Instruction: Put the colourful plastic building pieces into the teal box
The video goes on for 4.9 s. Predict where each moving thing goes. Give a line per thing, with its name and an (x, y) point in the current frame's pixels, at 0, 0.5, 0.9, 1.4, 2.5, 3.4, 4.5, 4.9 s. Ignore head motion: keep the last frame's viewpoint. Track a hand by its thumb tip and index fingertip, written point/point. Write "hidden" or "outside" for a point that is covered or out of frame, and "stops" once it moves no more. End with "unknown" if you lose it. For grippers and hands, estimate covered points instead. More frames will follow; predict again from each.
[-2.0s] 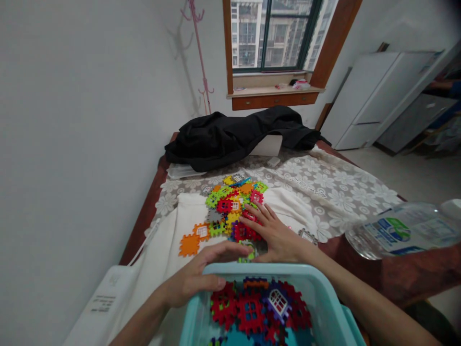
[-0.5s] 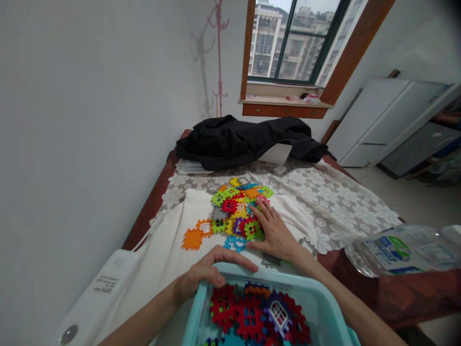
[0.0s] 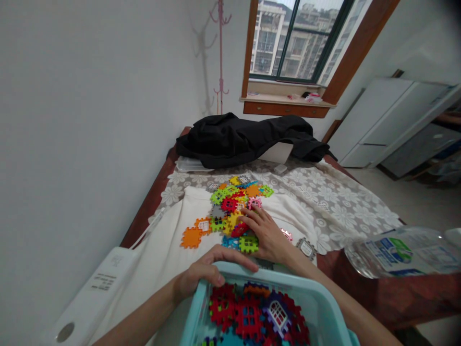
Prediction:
teal plastic box: (264, 309) (263, 310) (263, 309) (263, 311) (264, 313) (262, 311) (261, 319) (261, 319)
bunch of green, red and blue pieces: (245, 236) (244, 235) (246, 232) (247, 232) (248, 232) (258, 222) (271, 320) (271, 320)
right hand: (244, 254)/(239, 220) (242, 245)/(239, 215) (247, 239)/(243, 212) (243, 241)/(241, 210) (246, 239)/(242, 214) (253, 229)/(254, 206) outside/(299, 292) (288, 275)/(286, 239)

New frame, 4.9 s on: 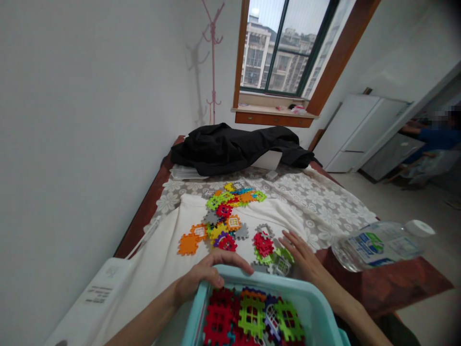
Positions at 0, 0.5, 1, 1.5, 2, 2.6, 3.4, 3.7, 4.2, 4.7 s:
bunch of red, green and grey pieces: (270, 251) (257, 238) (260, 234) (262, 234) (262, 237) (257, 236) (256, 267) (265, 257) (272, 248) (275, 247)
left hand: (218, 293)/(248, 271) (219, 293)/(248, 271) (219, 292)/(248, 271) (223, 293)/(249, 272) (221, 295)/(249, 273) (221, 293)/(249, 271) (229, 301)/(253, 280) stops
right hand: (283, 276)/(279, 241) (253, 259)/(247, 226) (256, 247)/(249, 230) (264, 248)/(251, 224) (263, 254)/(247, 234) (255, 252)/(246, 228) (253, 290)/(240, 267) (261, 280)/(248, 253) (265, 265)/(258, 248) (271, 260)/(264, 243)

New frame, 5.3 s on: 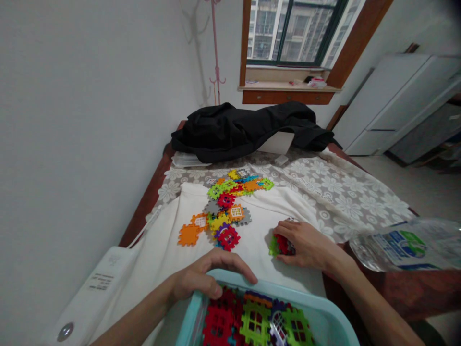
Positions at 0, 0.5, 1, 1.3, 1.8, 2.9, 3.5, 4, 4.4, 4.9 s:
teal plastic box: (263, 314) (264, 313) (262, 324) (257, 332) (252, 332) (247, 322) (256, 320) (254, 322) stops
bunch of red, green and grey pieces: (282, 245) (285, 238) (286, 226) (264, 232) (229, 234) (282, 335) (275, 332) hidden hidden hidden
left hand: (220, 308)/(251, 280) (221, 306)/(250, 278) (220, 305)/(253, 283) (227, 307)/(258, 292) (227, 310)/(262, 294) (226, 303)/(253, 283) (225, 304)/(256, 288) stops
right hand: (279, 256)/(275, 240) (282, 245)/(275, 228) (282, 233)/(275, 222) (256, 243)/(248, 228) (224, 246)/(218, 229) outside (227, 230)/(234, 220) (223, 235)/(221, 214) (220, 251)/(215, 216) (222, 246)/(217, 218)

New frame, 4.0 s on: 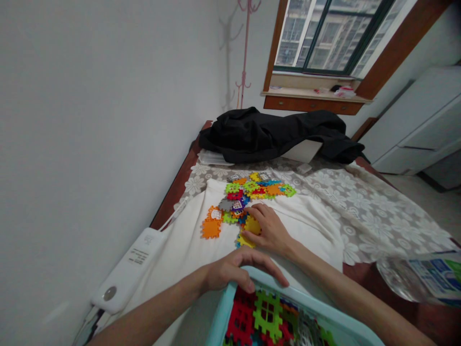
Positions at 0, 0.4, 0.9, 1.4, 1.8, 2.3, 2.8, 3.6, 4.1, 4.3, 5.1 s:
bunch of yellow, purple and orange pieces: (249, 225) (246, 225) (249, 225) (249, 225) (248, 228) (248, 228) (248, 227) (269, 210) (293, 343) (266, 338) (266, 338)
left hand: (257, 293)/(285, 285) (257, 294)/(285, 286) (256, 293)/(285, 285) (255, 295)/(285, 285) (255, 295)/(283, 285) (256, 294)/(283, 284) (254, 296)/(284, 283) (257, 295)/(284, 284) (256, 292)/(274, 281) (255, 295)/(281, 284) (256, 297)/(283, 285)
right hand: (244, 232)/(243, 211) (240, 246)/(238, 212) (242, 242)/(240, 214) (243, 240)/(244, 218) (243, 250)/(242, 221) (242, 246)/(244, 222) (244, 239)/(244, 220) (267, 203)/(271, 200) unknown

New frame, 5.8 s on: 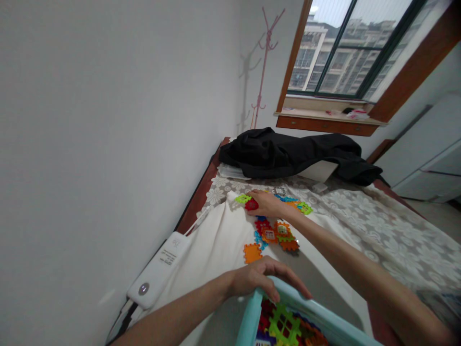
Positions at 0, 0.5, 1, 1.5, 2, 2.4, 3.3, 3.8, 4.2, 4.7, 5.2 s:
teal plastic box: (298, 322) (301, 323) (303, 324) (304, 326) (301, 322) (306, 326) (309, 327) (309, 325) (319, 329) (322, 322) (322, 327)
bunch of yellow and lime pieces: hidden hidden hidden hidden hidden (297, 240) (297, 240) (296, 240) (301, 243) (301, 244) (322, 238)
pile of mixed colourful pieces: (270, 222) (270, 229) (270, 229) (277, 235) (277, 236) (277, 236) (278, 238) (267, 232) stops
left hand: (281, 306)/(306, 297) (280, 303)/(306, 297) (279, 305)/(305, 297) (278, 303)/(305, 295) (279, 304)/(305, 295) (279, 303)/(306, 296) (280, 302)/(305, 295) (282, 302)/(306, 296) (280, 301)/(306, 294) (273, 286)/(293, 271) (276, 286)/(296, 273)
right hand: (250, 211)/(249, 200) (273, 211)/(266, 201) (277, 210)/(273, 198) (275, 200)/(274, 202) (272, 201)/(268, 198) (287, 205)/(290, 194) (275, 203)/(273, 196) (288, 240)/(281, 220) (291, 254)/(290, 231) (297, 249)/(296, 236) (316, 232)/(321, 226)

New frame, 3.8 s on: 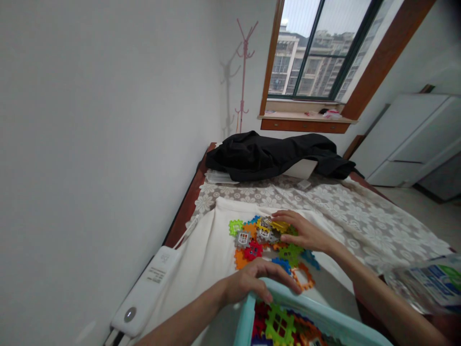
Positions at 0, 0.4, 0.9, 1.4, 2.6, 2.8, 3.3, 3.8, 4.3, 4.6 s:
teal plastic box: (301, 321) (310, 324) (314, 316) (314, 321) (309, 318) (313, 315) (314, 324) (314, 324) (314, 320) (307, 313)
bunch of yellow and lime pieces: (285, 238) (290, 241) (291, 242) (309, 234) (283, 323) (283, 323) (283, 323) (283, 323) (283, 323) hidden
bunch of orange, lime and grey pieces: hidden (276, 226) (276, 226) (276, 226) (276, 226) (275, 229) (274, 231) (273, 232) (306, 225) (347, 279)
left hand: (275, 303)/(297, 293) (273, 302)/(297, 291) (265, 288)/(284, 270) (268, 288)/(286, 272) stops
right hand: (279, 239)/(270, 220) (283, 253)/(280, 230) (288, 248)/(285, 235) (303, 228)/(308, 223) (299, 244)/(287, 223) (273, 253)/(265, 226) (278, 238)/(269, 225) (284, 232)/(272, 226) (304, 229)/(304, 222) (353, 275)/(319, 249)

